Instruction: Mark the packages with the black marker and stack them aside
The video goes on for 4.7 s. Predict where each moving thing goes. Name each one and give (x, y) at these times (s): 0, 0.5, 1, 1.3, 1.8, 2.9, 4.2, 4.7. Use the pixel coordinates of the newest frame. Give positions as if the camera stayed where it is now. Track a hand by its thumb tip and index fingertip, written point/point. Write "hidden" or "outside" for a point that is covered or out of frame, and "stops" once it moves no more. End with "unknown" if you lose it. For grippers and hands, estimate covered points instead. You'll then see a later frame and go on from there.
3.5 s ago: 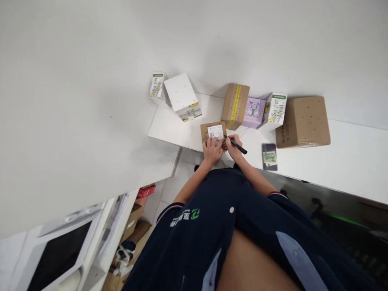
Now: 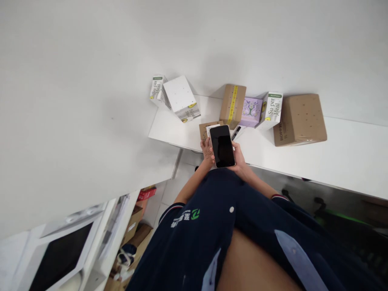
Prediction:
smartphone: (222, 146) (223, 146) (225, 146) (245, 142) (255, 149) stops
small brown box with white label: hidden hidden (209, 132) (212, 133) (212, 134) (202, 134) (212, 98) (212, 98)
large white avocado Super Meal box: (182, 98) (182, 98) (182, 98) (182, 98) (182, 98) (181, 95) (198, 135) (201, 136)
right hand: (229, 140)/(216, 145) (229, 140)/(215, 142) (231, 142)/(218, 143) (253, 140)/(241, 140) (253, 151)/(261, 146) (206, 152)/(200, 146) (216, 125)/(214, 121) (229, 139)/(235, 135)

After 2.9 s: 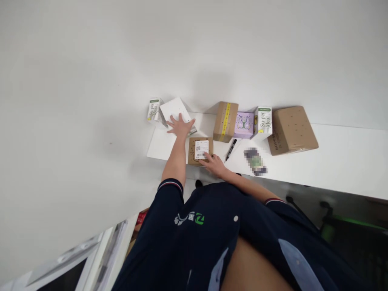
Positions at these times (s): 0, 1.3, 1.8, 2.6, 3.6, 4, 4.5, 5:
black marker: (231, 150) (231, 150) (231, 150) (236, 156) (226, 154) (230, 156) (224, 162) (227, 159)
small brown box with white label: (201, 150) (206, 116) stops
large white avocado Super Meal box: (177, 115) (196, 152) (199, 153) (197, 152) (198, 153) (206, 151) (203, 152) (194, 151)
left hand: (194, 120)/(179, 114) (207, 172)/(200, 157) (196, 173)/(201, 162) (193, 161)/(179, 153) (187, 168)/(178, 157) (196, 156)/(197, 156) (197, 155)/(191, 147) (178, 156)/(172, 151)
right hand: (206, 167)/(200, 162) (213, 139)/(210, 135) (227, 151)/(232, 147) (234, 154)/(236, 154) (221, 151)/(222, 148) (225, 152)/(226, 148) (220, 157)/(222, 151) (220, 154)/(223, 151)

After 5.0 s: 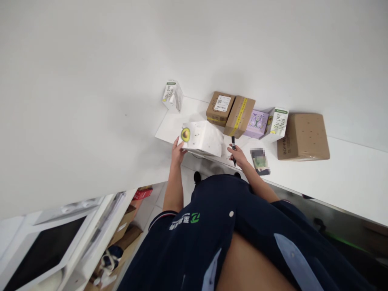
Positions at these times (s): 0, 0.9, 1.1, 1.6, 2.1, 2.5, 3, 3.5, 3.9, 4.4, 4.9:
black marker: (233, 150) (233, 146) (233, 149) (232, 153) (246, 144) (245, 151) (229, 137) (224, 142) (224, 142) (226, 142) (242, 150)
large white avocado Super Meal box: (202, 138) (207, 140) (207, 143) (211, 138) (214, 137) (214, 141) stops
left hand: (185, 141)/(179, 136) (180, 133)/(186, 134) (181, 134)/(189, 139) (201, 137)/(196, 134) (217, 147)/(216, 139) (219, 154)/(219, 147) (215, 148)/(211, 140) stops
right hand: (226, 148)/(229, 145) (229, 136)/(230, 145) (230, 138)/(229, 147) (228, 144)/(229, 150) (239, 139)/(240, 141) (240, 145)/(240, 149) (223, 133)/(224, 134) (218, 141)/(218, 139) (218, 140)/(219, 140) (220, 139)/(220, 140) (242, 150)/(242, 144)

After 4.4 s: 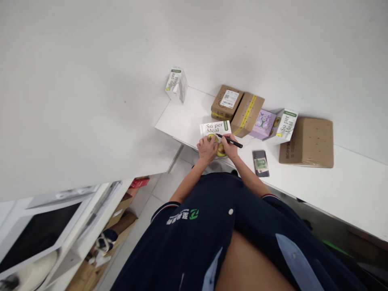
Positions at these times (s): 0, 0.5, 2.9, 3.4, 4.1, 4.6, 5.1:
black marker: (230, 141) (245, 150) stops
smartphone: (261, 163) (261, 163) (222, 156) (221, 156) (224, 155) (241, 153) (263, 162)
right hand: (223, 137)/(224, 138) (244, 149)/(244, 144) (229, 150)/(218, 152) (228, 150)/(218, 151) (230, 147)/(215, 149) (249, 150)/(236, 148) (258, 163)/(267, 158)

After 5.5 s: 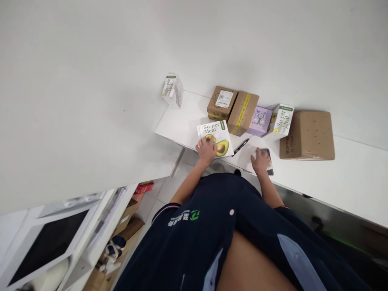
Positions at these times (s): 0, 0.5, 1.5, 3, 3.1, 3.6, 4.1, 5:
black marker: (240, 147) (240, 148) (233, 155) (221, 145) (222, 145) (234, 140) (233, 140) (229, 134)
large white avocado Super Meal box: (215, 138) (209, 138) (196, 99) stops
slim white Super Meal box: (172, 89) (172, 89) (172, 89) (201, 141) (209, 142) (216, 142) stops
left hand: (217, 145)/(214, 137) (221, 156)/(218, 144) (193, 113)/(199, 107) (202, 154)/(198, 144) (209, 154)/(206, 144) (215, 156)/(201, 144) unknown
right hand: (253, 155)/(257, 148) (244, 148)/(241, 145) (240, 160)/(236, 155) (231, 149)/(235, 149) (232, 148)/(236, 148) (235, 139)/(236, 138) (230, 141)/(230, 139) (230, 139)/(232, 139)

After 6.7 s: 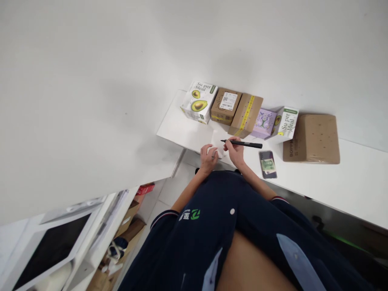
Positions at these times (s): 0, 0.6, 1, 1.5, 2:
black marker: (242, 143) (234, 138) (232, 138) (233, 136) (245, 148)
right hand: (226, 140)/(229, 141) (222, 134)/(224, 134) (220, 135)/(222, 137) (222, 134)/(223, 136) (239, 150)/(241, 155)

